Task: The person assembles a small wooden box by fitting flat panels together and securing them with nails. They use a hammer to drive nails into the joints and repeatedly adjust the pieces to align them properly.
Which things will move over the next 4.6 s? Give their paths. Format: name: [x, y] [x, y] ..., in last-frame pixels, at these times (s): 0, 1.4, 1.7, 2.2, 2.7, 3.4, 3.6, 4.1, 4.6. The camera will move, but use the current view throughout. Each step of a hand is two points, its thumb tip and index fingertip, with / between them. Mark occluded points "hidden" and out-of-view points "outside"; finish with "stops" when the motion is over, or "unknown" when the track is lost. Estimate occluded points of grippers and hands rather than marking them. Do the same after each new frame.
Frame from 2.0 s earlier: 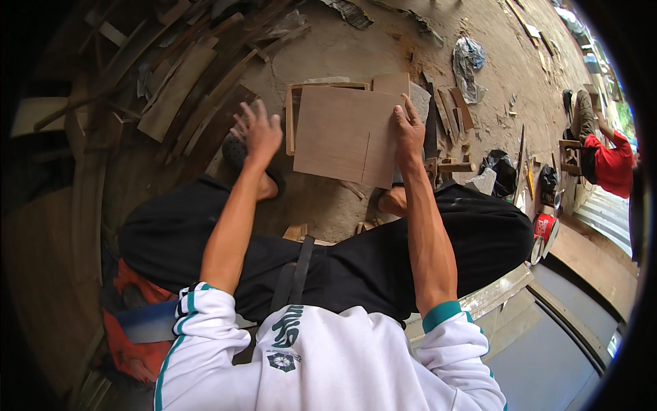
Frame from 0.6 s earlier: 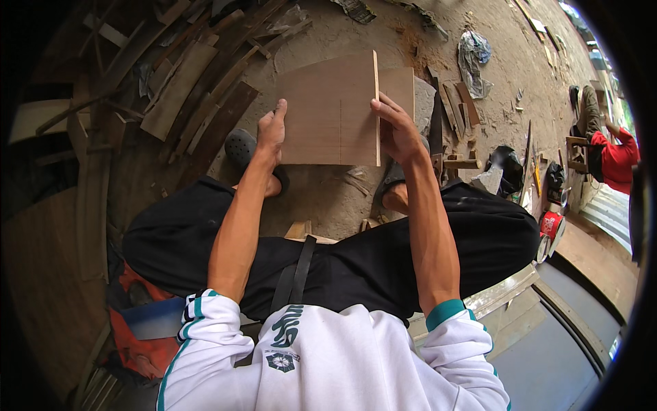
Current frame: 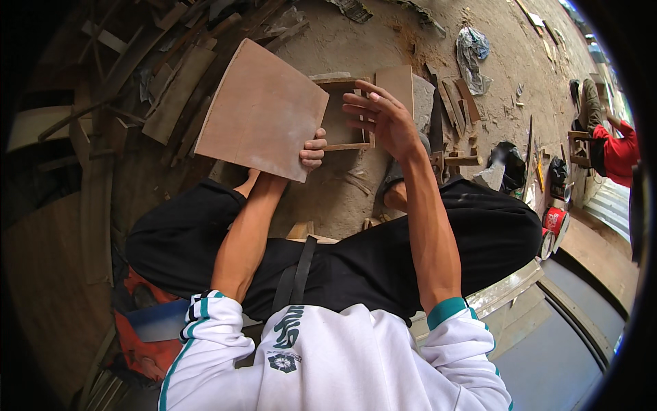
large plywood panel with pencil line: [263, 111] [312, 98] [314, 109] [329, 121] [331, 117] stops
left hand: [302, 123]/[319, 134] [281, 106]/[294, 118] [280, 106]/[274, 120] [299, 121]/[281, 117] [302, 117]/[285, 113] [292, 127]/[286, 124] [292, 126]/[286, 122] [292, 122]/[286, 119] [305, 150]/[291, 133]
right hand: [374, 94]/[358, 85] [366, 104]/[326, 106] [365, 118]/[361, 117] [367, 139]/[375, 130] [371, 134]/[378, 126] [371, 132]/[377, 127] [372, 131]/[379, 126] [372, 130]/[376, 123] [366, 149]/[374, 135]

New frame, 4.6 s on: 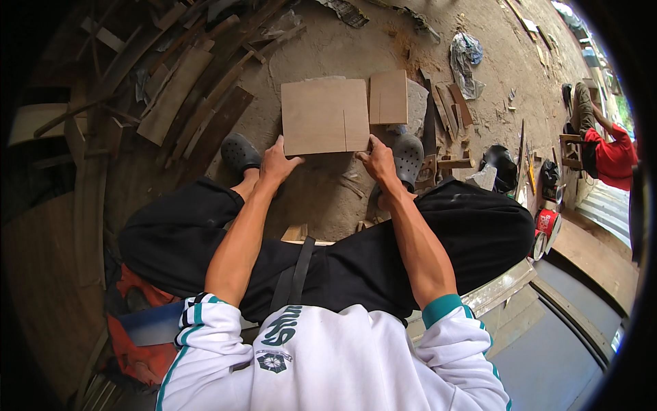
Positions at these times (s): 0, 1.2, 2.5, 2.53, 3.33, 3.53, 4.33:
left hand: [299, 153]/[285, 136] [277, 151]/[277, 144] [288, 139]/[287, 142] [288, 139]/[287, 142] [284, 99]/[284, 101] [283, 100]/[283, 101] [287, 99]/[274, 98]
right hand: [359, 152]/[366, 138] [365, 151]/[366, 144] [358, 149]/[370, 136] [358, 148]/[370, 136] [361, 131]/[365, 125] stops

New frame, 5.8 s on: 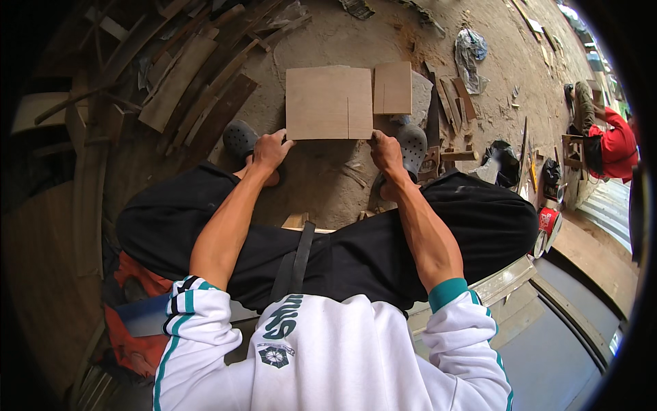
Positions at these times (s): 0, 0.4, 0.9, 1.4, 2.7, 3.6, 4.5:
large plywood panel with pencil line: [330, 104] [329, 102] [333, 104] [333, 102] [335, 102] [328, 98] [272, 100]
open wooden box frame: hidden hidden hidden hidden hidden [325, 124] [283, 114]
left hand: [294, 142]/[287, 132] [296, 110]/[278, 95] [331, 82]/[317, 70] [331, 79]/[319, 71] [365, 80]/[369, 59] [305, 86]/[282, 78] [243, 116]/[246, 122]
right hand: [371, 139]/[370, 132] [360, 143]/[371, 133] [359, 147]/[371, 144] [359, 144]/[371, 138] [424, 148]/[429, 157] [385, 146]/[384, 148] [298, 102]/[306, 105]

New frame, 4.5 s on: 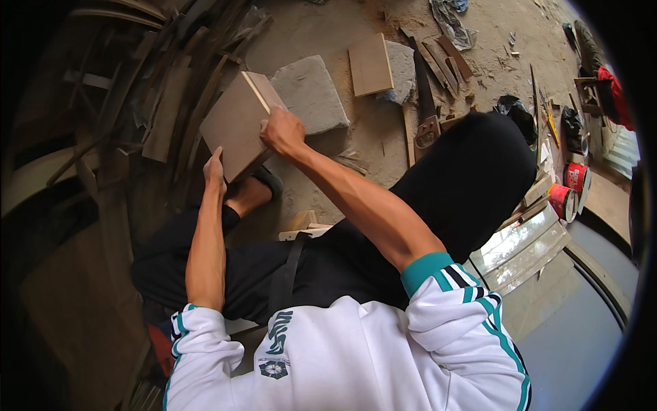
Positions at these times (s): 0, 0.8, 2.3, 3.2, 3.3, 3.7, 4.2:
large plywood panel with pencil line: [238, 125] [295, 96] [268, 98] hidden hidden hidden hidden
left hand: [220, 147]/[226, 149] [268, 109]/[260, 109] [470, 204]/[473, 189] [535, 184]/[538, 177] [549, 186]/[549, 182] [566, 185]/[565, 181] [569, 185]/[570, 183]
right hand: [263, 121]/[274, 119] [332, 108]/[336, 101] [455, 216]/[452, 219] [555, 209]/[555, 206] [559, 208]/[560, 205] [563, 199]/[563, 194] [563, 200]/[565, 196]

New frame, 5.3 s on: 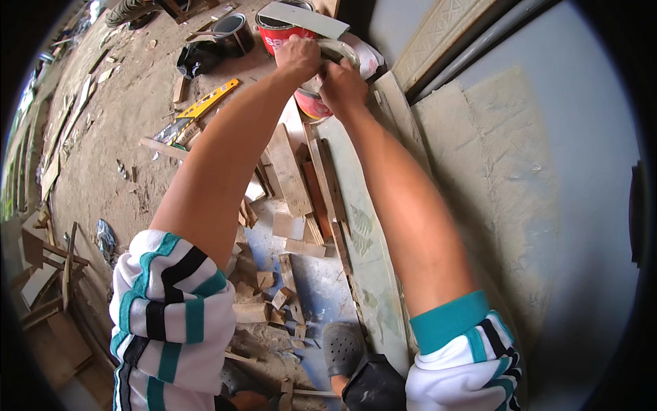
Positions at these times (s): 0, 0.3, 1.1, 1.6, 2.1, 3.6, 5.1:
small nails: hidden hidden hidden hidden [103, 317] outside hidden
left hand: [311, 52]/[305, 49] [307, 60]/[301, 59] [295, 61]/[293, 67] [284, 246]/[283, 246] [160, 371]/[171, 367] outside outside
right hand: [325, 72]/[324, 66] [322, 73]/[325, 67] [326, 77]/[335, 70] [328, 75]/[335, 77] [111, 323]/[110, 317] outside [173, 332]/[173, 325]

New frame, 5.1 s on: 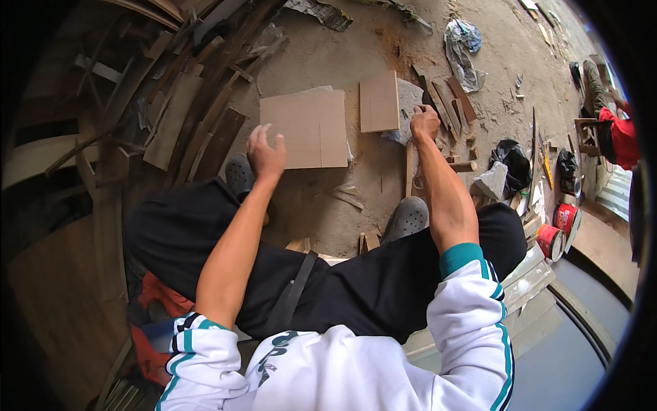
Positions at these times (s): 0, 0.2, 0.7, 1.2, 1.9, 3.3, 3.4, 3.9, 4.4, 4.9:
left hand: [280, 136]/[269, 125] [274, 132]/[261, 124] [272, 146]/[272, 143] [280, 153]/[276, 151] [275, 155]/[271, 155] [338, 167]/[343, 149] [338, 167]/[343, 149] [339, 165]/[345, 150] [340, 163]/[345, 150] [344, 160]/[345, 152]
right hand: [415, 106]/[419, 107] [403, 114]/[405, 116] [368, 148]/[363, 141] [359, 149]/[359, 151] [355, 153]/[356, 151] [352, 156]/[355, 152] [352, 156]/[354, 152] [353, 156]/[355, 153] [353, 156]/[354, 151] [354, 163]/[347, 152]

